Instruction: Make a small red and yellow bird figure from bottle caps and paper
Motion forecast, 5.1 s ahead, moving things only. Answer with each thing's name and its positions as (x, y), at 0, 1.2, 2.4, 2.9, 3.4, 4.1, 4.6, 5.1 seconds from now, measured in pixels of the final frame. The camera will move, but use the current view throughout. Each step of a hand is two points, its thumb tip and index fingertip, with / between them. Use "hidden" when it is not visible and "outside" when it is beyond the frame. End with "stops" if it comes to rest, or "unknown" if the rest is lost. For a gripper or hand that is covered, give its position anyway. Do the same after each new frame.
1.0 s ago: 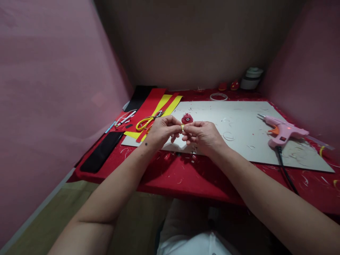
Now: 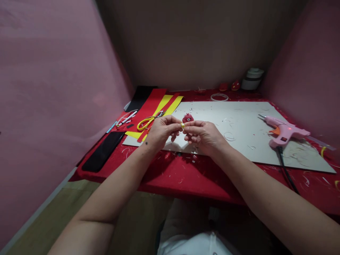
left hand: (184, 126)/(182, 126) (184, 126)/(184, 128) (177, 138)/(176, 135) (184, 126)/(183, 124) (184, 124)/(184, 125) (185, 124)/(181, 122) (184, 123)/(183, 124) (183, 121)/(180, 123)
right hand: (182, 128)/(185, 127) (182, 128)/(186, 130) (181, 126)/(186, 126) (185, 124)/(189, 123) (183, 126)/(187, 124) (183, 124)/(187, 123) (183, 124)/(187, 122) (192, 121)/(194, 119)

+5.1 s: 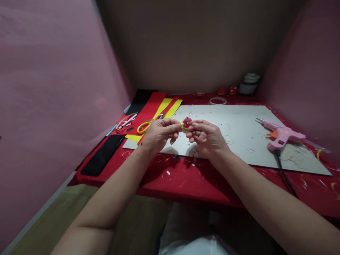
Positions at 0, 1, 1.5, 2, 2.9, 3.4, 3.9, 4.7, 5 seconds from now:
left hand: (183, 125)/(180, 127) (186, 129)/(185, 130) (185, 127)/(184, 128) (185, 128)/(183, 132) (185, 127)/(183, 133) (184, 128)/(183, 132) (186, 126)/(182, 127) stops
right hand: (192, 125)/(194, 123) (187, 126)/(195, 115) (193, 122)/(203, 111) (190, 125)/(198, 113) (188, 127)/(197, 114) (188, 128)/(197, 113) (190, 125)/(198, 115) stops

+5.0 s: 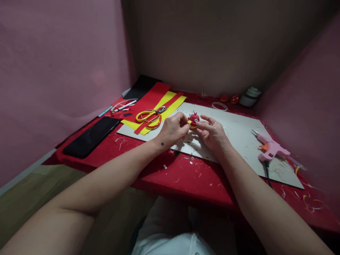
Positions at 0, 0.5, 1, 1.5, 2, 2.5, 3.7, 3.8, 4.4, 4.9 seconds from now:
red and yellow bird figure: (194, 121) (193, 121) (193, 121) (193, 122) (194, 121) (196, 121) (201, 117) (201, 116) (200, 123) (202, 121)
small yellow paper beak: (189, 123) (189, 123) (189, 123) (189, 123) (189, 123) (193, 122) (199, 118) (198, 118) (195, 124) (197, 120)
thin white tape ring: hidden hidden hidden hidden hidden hidden (154, 121) (154, 122) (151, 125) (148, 125)
left hand: (190, 125)/(187, 126) (190, 123)/(188, 125) (190, 123)/(188, 125) (190, 122)/(188, 124) (190, 120)/(187, 124) (167, 105)/(166, 107) (156, 113)/(150, 116) (156, 115)/(151, 118) (159, 119)/(158, 120) (153, 118)/(151, 118)
right hand: (195, 123)/(203, 116) (196, 123)/(204, 116) (195, 124)/(203, 115) (195, 124)/(204, 115) (195, 124)/(204, 115) (198, 121)/(203, 114) (205, 117)/(208, 114) (205, 117)/(209, 114) (200, 124)/(209, 116) (208, 123)/(208, 109)

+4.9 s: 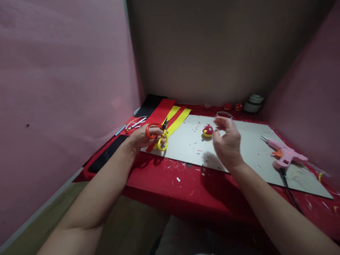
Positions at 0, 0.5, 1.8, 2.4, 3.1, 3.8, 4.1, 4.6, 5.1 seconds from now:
red and yellow bird figure: (208, 132) (208, 132) (208, 132) (208, 132) (215, 131) (228, 124) (239, 118) (244, 118) (244, 122)
small yellow paper beak: (205, 132) hidden hidden hidden hidden (213, 121) (221, 120) (234, 118) (233, 120)
scissors with red and yellow handles: (161, 132) (156, 131) (156, 127) (151, 118) (198, 123) (200, 121) (203, 114) (201, 127) (205, 133)
thin white tape ring: (161, 141) (160, 136) hidden (165, 128) stops
left hand: (164, 133)/(162, 133) (158, 131)/(158, 135) (158, 125)/(156, 126) (157, 121)/(157, 119) (204, 125)/(201, 120) (209, 121)/(203, 119) (215, 124)/(204, 116) (197, 136)/(199, 128) (199, 136)/(204, 131)
right hand: (215, 133)/(213, 121) (166, 124)/(165, 123) unknown

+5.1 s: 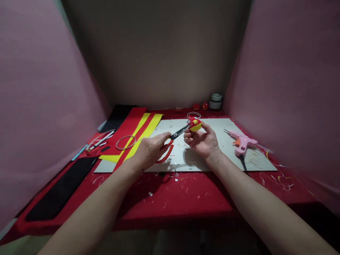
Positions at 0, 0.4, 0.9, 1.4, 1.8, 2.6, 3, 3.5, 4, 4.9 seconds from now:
small yellow paper beak: (195, 122) (193, 124) (191, 125) (189, 126) (189, 126) (189, 126) (193, 124) (191, 125) (191, 126) (189, 127)

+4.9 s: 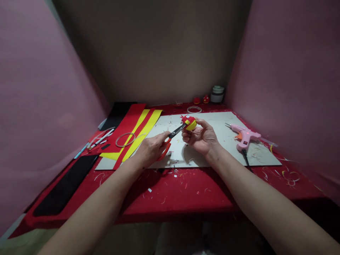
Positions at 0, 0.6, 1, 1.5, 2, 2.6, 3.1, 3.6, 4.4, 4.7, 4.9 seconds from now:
red and yellow bird figure: (190, 123) (190, 123) (190, 123) (192, 120) (186, 124) (183, 126) (182, 127) (182, 127) (182, 128) (183, 128) (185, 126)
small yellow paper beak: (188, 123) (189, 123) (188, 123) (189, 119) (181, 124) (178, 128) hidden hidden hidden hidden (182, 129)
scissors with red and yellow handles: (169, 137) (169, 137) (169, 137) (155, 138) (151, 141) (141, 147) stops
left hand: (166, 141)/(172, 135) (165, 142)/(171, 134) (163, 141)/(169, 133) (156, 142)/(155, 137) (172, 133)/(170, 128) (178, 130)/(178, 129) (176, 131)/(177, 131) (177, 132)/(178, 133) (177, 134)/(178, 137) (178, 136)/(178, 135) (179, 138)/(176, 132)
right hand: (195, 119)/(187, 122) (196, 120)/(187, 122) (195, 120)/(187, 122) (199, 119)/(191, 119) (193, 124)/(185, 121) (188, 126)/(183, 123) (188, 126)/(184, 123) (188, 126)/(185, 124) (188, 127)/(184, 125) (189, 127)/(184, 123) (192, 125)/(184, 121)

